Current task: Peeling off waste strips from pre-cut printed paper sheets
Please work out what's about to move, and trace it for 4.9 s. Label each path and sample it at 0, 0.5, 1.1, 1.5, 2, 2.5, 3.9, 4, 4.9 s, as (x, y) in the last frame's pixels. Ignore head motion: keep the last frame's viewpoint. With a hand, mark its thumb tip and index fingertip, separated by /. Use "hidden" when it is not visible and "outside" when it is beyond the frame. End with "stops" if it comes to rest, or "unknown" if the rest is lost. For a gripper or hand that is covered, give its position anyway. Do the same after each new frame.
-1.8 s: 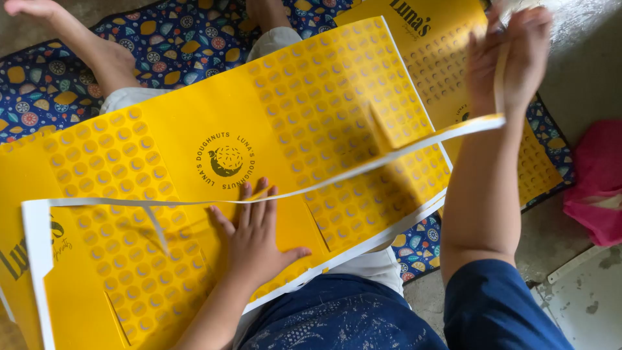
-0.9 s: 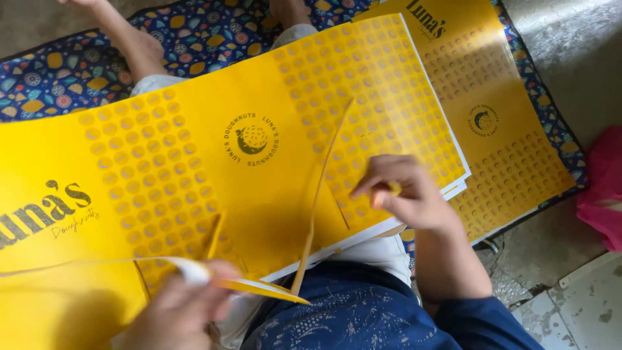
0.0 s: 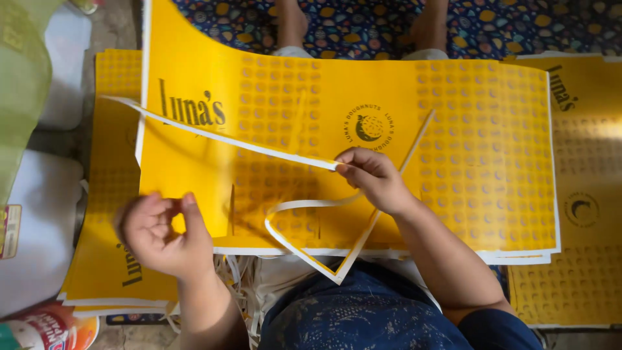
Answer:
long white and yellow paper strip: (335, 194) (317, 206) (362, 251) (350, 225) (318, 188) (358, 182) (381, 185) (380, 174) (283, 188)
left hand: (188, 196)/(148, 195) (226, 138)/(204, 118) (303, 167)/(296, 148) (263, 147)/(206, 116) (299, 178)/(304, 172) (369, 179)/(370, 187) (367, 243)/(382, 138) (370, 199)/(372, 146) (217, 103)/(239, 102)
right hand: (342, 168)/(334, 168) (341, 198)/(341, 195) (314, 132)/(311, 129) (487, 93)/(487, 97) (490, 98)/(479, 97) (350, 274)/(350, 163) (396, 190)/(389, 206) (398, 184)/(389, 195) (353, 213)/(360, 193)

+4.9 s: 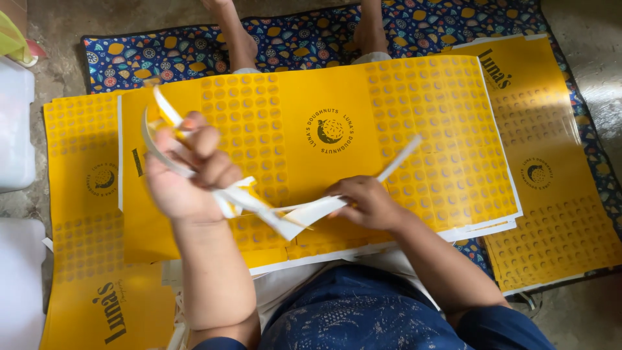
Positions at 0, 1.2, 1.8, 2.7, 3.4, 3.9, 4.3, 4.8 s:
long white and yellow paper strip: (248, 202) (293, 180) (283, 181) (332, 206) (328, 209) (205, 264) (179, 338) (200, 326)
left hand: (164, 130)/(186, 126) (268, 128)/(278, 146) (244, 141)/(262, 149) (351, 220)/(332, 222) (340, 219)/(320, 213) (196, 282)/(185, 266) (199, 342)/(180, 336) (236, 319)/(199, 317)
right hand: (324, 214)/(327, 195) (299, 211)/(328, 133) (322, 218)/(313, 202) (329, 217)/(320, 192) (335, 205)/(338, 200) (198, 263)/(189, 263) (203, 334)/(178, 347) (212, 328)/(211, 319)

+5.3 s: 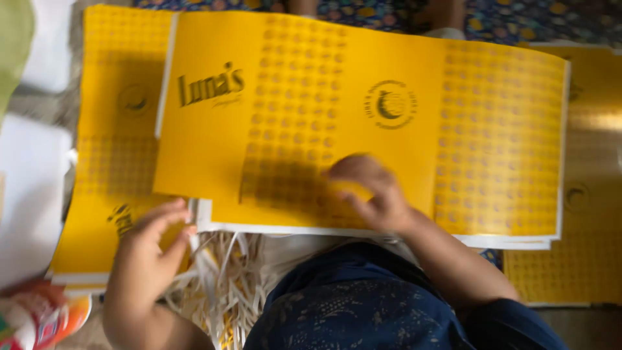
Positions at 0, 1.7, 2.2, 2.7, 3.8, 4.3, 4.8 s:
yellow printed Luna's sheet: (350, 119) (344, 123) (334, 91) (357, 92) (384, 104) (207, 85) (117, 138)
right hand: (345, 195)/(331, 178) (515, 179)/(524, 167) (543, 202)/(561, 178) (543, 158)/(556, 149) unknown

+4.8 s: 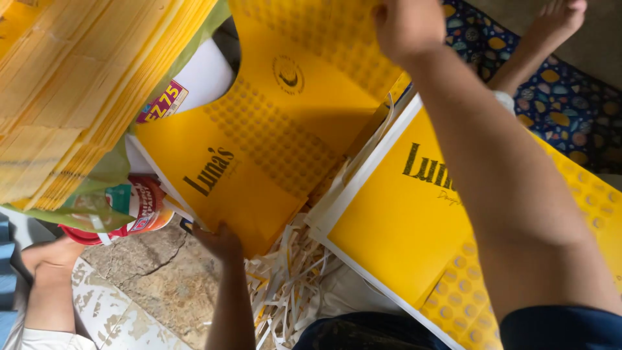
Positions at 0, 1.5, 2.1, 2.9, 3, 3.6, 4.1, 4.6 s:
yellow printed Luna's sheet: (505, 267) (557, 281) (538, 281) (544, 279) (548, 280) (554, 287) (561, 281) (566, 287)
stack of yellow printed sheets: (505, 272) (543, 283) (524, 281) (547, 286) stops
left hand: (223, 222)/(197, 217) (423, 180)/(414, 133) (404, 130)/(391, 99) (407, 88)/(409, 80) (409, 88)/(409, 78) (408, 100)/(407, 89) (414, 99)/(416, 77) (430, 107)/(424, 110)

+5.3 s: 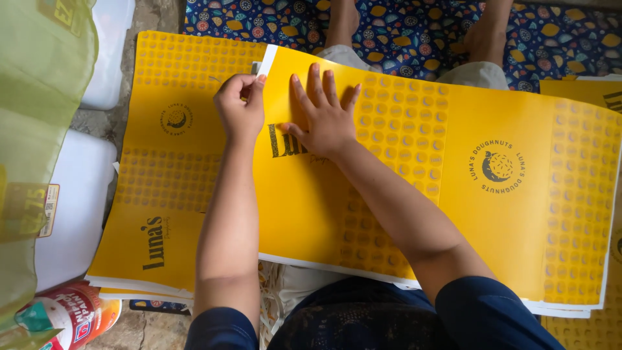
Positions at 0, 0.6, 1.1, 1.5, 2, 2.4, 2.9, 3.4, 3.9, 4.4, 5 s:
yellow printed Luna's sheet: (435, 185) (442, 189) (442, 189) (442, 189) (442, 189) (442, 189) (444, 184) (460, 189) (425, 169) (365, 174) (344, 170)
long white and yellow paper strip: (335, 268) (323, 266) (321, 261) (324, 260) (327, 283) (338, 252) (362, 268) (358, 272) (329, 243) (312, 277) (289, 267)
left hand: (257, 78)/(259, 84) (250, 154)/(245, 147) (241, 188)/(235, 183) (241, 262)/(237, 232) (222, 305)/(207, 270) (236, 254)/(231, 222) (373, 234)/(381, 252) (291, 256)/(310, 274) (233, 203)/(258, 194) (248, 179)/(249, 154) (361, 164)/(357, 125)
right hand: (282, 123)/(294, 77) (287, 124)/(294, 88) (292, 129)/(296, 95) (285, 207)/(281, 164) (365, 208)/(355, 184) (442, 210)/(420, 188) (464, 294)/(469, 290) (545, 292)/(572, 287) outside (555, 243)/(556, 228) (547, 207)/(539, 208)

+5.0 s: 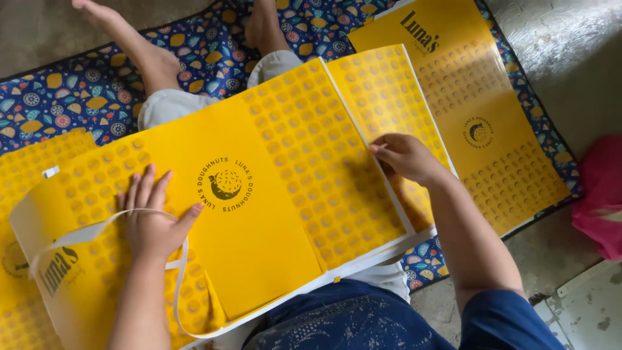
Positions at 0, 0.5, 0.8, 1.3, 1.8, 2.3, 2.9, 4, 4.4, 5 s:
yellow printed Luna's sheet: (190, 219) (176, 216) (170, 213) (168, 216) stops
long white and yellow paper strip: (199, 334) (188, 333) (207, 311) (207, 320) (209, 323) (210, 325) (214, 331) (244, 330) (311, 291) (223, 250)
left hand: (197, 207)/(169, 175) (192, 212)/(157, 167) (271, 206)/(245, 153) (273, 210)/(250, 158) (272, 207)/(249, 155) (272, 206)/(248, 155) (273, 208)/(248, 157) (260, 199)/(250, 165) outside/(311, 293) (103, 266)/(119, 252)
right hand: (371, 152)/(371, 153) (344, 149)/(352, 158) (328, 103)/(335, 109) (332, 82)/(339, 86) (340, 126)/(346, 125) (359, 149)/(365, 148) (380, 167)/(387, 177) (410, 230)/(413, 179) (433, 197)/(439, 173) (361, 233)/(359, 197)

